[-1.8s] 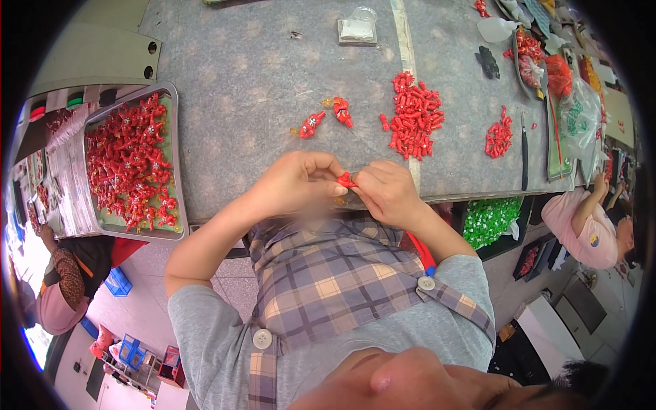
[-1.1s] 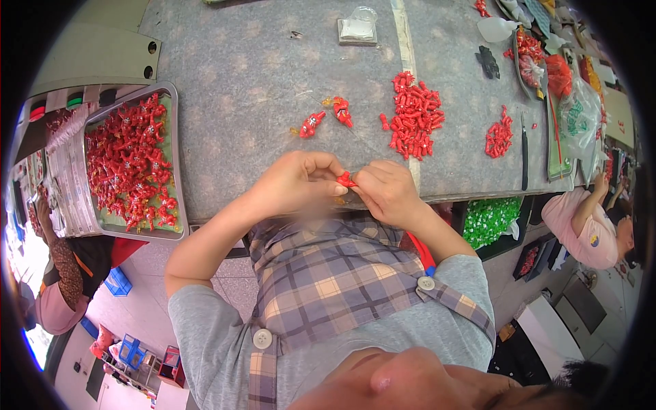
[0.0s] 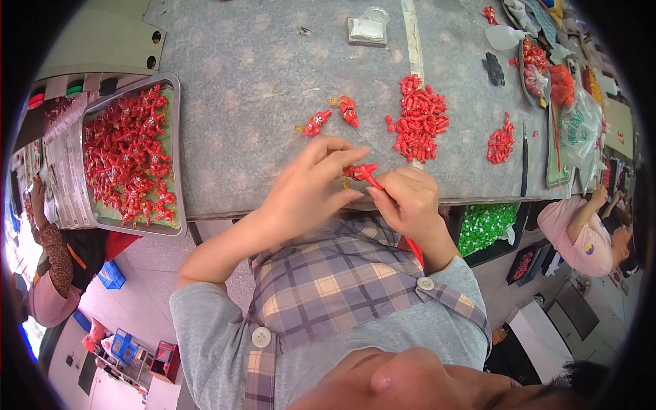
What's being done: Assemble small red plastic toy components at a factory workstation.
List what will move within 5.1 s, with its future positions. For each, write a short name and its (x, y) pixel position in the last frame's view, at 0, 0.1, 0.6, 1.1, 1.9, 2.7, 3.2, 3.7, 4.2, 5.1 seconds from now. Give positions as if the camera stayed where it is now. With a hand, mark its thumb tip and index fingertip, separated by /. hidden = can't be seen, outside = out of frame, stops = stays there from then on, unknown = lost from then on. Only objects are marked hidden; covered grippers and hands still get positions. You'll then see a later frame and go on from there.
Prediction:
red toy figure: (361, 172) (359, 174) (360, 179) (349, 158) (359, 144) (341, 130) (325, 118) (317, 114) (327, 126) (344, 156)
small red toy limb: hidden hidden hidden hidden (467, 131) (368, 147) (391, 15) (391, 15) (369, 109) (363, 158)
left hand: (351, 190)/(367, 150) (353, 188)/(365, 152) (352, 177)/(370, 180) (355, 174)/(364, 150) (369, 159)/(367, 143) (355, 142)/(350, 126) (333, 126)/(338, 113) (319, 120)/(330, 109) (329, 133)/(329, 116) (344, 159)/(342, 144)
right hand: (367, 188)/(382, 189) (365, 190)/(377, 190) (377, 168)/(372, 162) (469, 138)/(469, 135) (463, 135)/(468, 125) (372, 154)/(369, 139) (397, 17)/(398, 12) (397, 19)/(396, 13) (378, 110)/(375, 98) (358, 167)/(363, 148)

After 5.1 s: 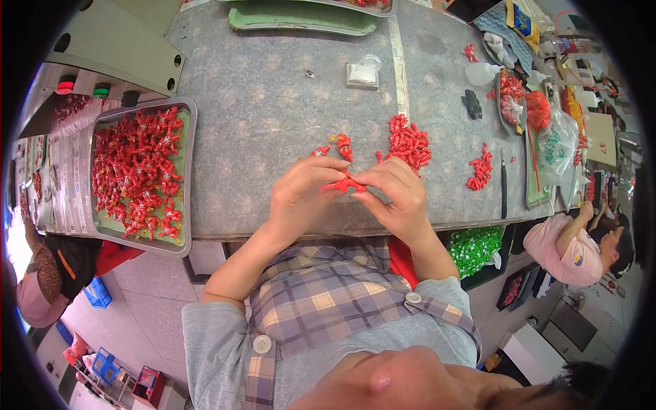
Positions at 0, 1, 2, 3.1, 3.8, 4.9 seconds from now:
red toy figure: (341, 184) (342, 202) (338, 217) (340, 209) (341, 213) (341, 218)
small red toy limb: (358, 187) (355, 205) hidden hidden hidden (354, 219)
left hand: (341, 188)/(340, 174) (342, 207)/(342, 194) (337, 223)/(335, 214) (341, 217)/(339, 211) stops
right hand: (354, 194)/(358, 177) (350, 210)/(362, 202) (347, 230)/(359, 221) (345, 223)/(360, 218) (345, 227)/(362, 221) (354, 221)/(361, 211)

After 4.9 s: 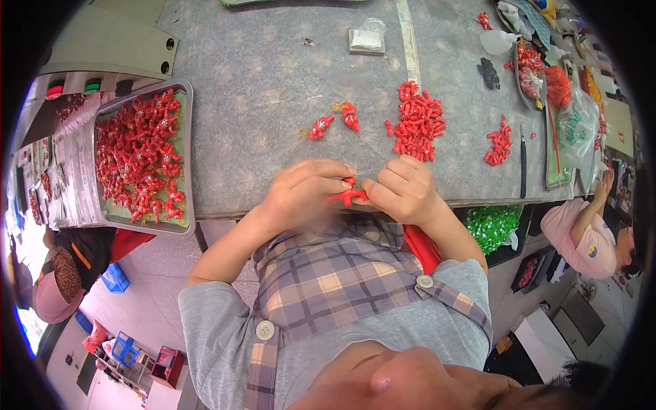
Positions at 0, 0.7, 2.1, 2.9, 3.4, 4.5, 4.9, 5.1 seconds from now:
red toy figure: (348, 194) (345, 189) (359, 177) (98, 167) hidden hidden hidden hidden
red toy figure with yellow tip: (320, 128) (320, 128) (320, 128) (320, 128) (317, 133) (336, 135) (357, 143) (355, 152)
small red toy limb: (362, 195) (358, 189) (374, 178) hidden hidden hidden hidden hidden
small red toy limb: hidden hidden hidden hidden hidden hidden (395, 138) (376, 148)
left hand: (345, 192)/(344, 183) (338, 187)/(338, 180) (360, 182)/(350, 172) (99, 174)/(98, 167) (94, 189)/(87, 187) (340, 135)/(343, 125) (363, 150)/(362, 131) (367, 161)/(360, 142)
right hand: (363, 197)/(370, 186) (359, 195)/(362, 181) (366, 185)/(369, 172) (400, 153)/(400, 138) (342, 134)/(332, 119) (413, 90)/(421, 87) (401, 128)/(401, 121) (380, 147)/(385, 143)

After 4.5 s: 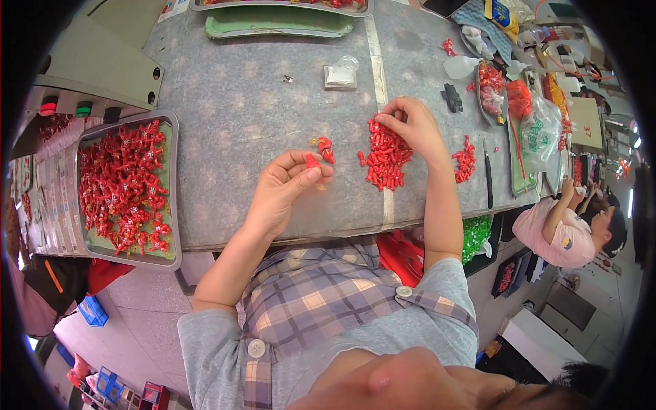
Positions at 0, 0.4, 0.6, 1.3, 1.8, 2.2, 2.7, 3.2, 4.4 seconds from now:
red toy figure with yellow tip: (314, 167) (333, 174) (332, 182) (327, 183) (309, 169) (307, 168) (327, 179) (335, 189) (329, 212)
small red toy limb: hidden (367, 167) (350, 178) (343, 188) (358, 61) (359, 59) (352, 169) (351, 187) (338, 215)
left hand: (317, 167)/(318, 157) (339, 180)/(337, 163) (342, 189)/(335, 173) (333, 185)/(336, 174) (310, 166)/(320, 156) (307, 167)/(316, 154) (321, 175)/(334, 167) (334, 196)/(335, 182) (326, 221)/(325, 210)
right hand: (381, 120)/(388, 116) (372, 157)/(372, 151) (354, 176)/(358, 172) (347, 188)/(349, 178) (361, 55)/(367, 51) (361, 56)/(366, 51) (354, 172)/(356, 164) (352, 190)/(356, 179) (340, 218)/(346, 213)

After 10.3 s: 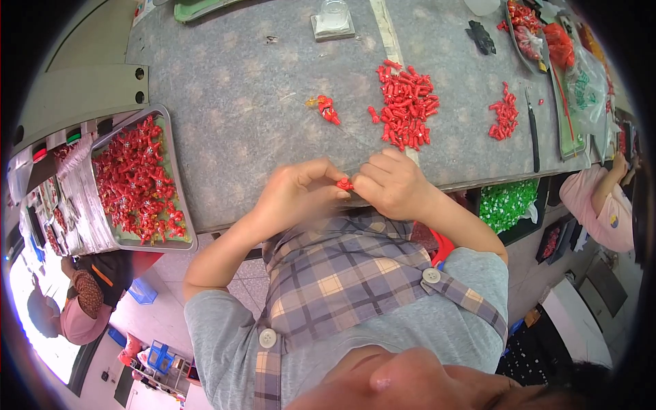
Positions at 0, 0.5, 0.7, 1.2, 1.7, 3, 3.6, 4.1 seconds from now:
red toy figure with yellow tip: (344, 184) (344, 166) (345, 163) (349, 160) (339, 151) (314, 127) (322, 125) (322, 126)
translucent white glue bottle: (482, 4) (482, 4) (482, 4) (482, 4) (482, 4) (486, 3) outside outside
left hand: (343, 193)/(341, 183) (343, 174)/(349, 148) (351, 174)/(360, 142) (353, 169)/(365, 145) (343, 156)/(338, 137) (326, 137)/(318, 127) (333, 138)/(328, 126) (334, 140)/(329, 125)
right hand: (362, 188)/(367, 186) (358, 185)/(378, 180) (375, 175)/(393, 167) (387, 155)/(402, 152) (354, 165)/(364, 157) (470, 1)/outside (414, 5)/outside outside

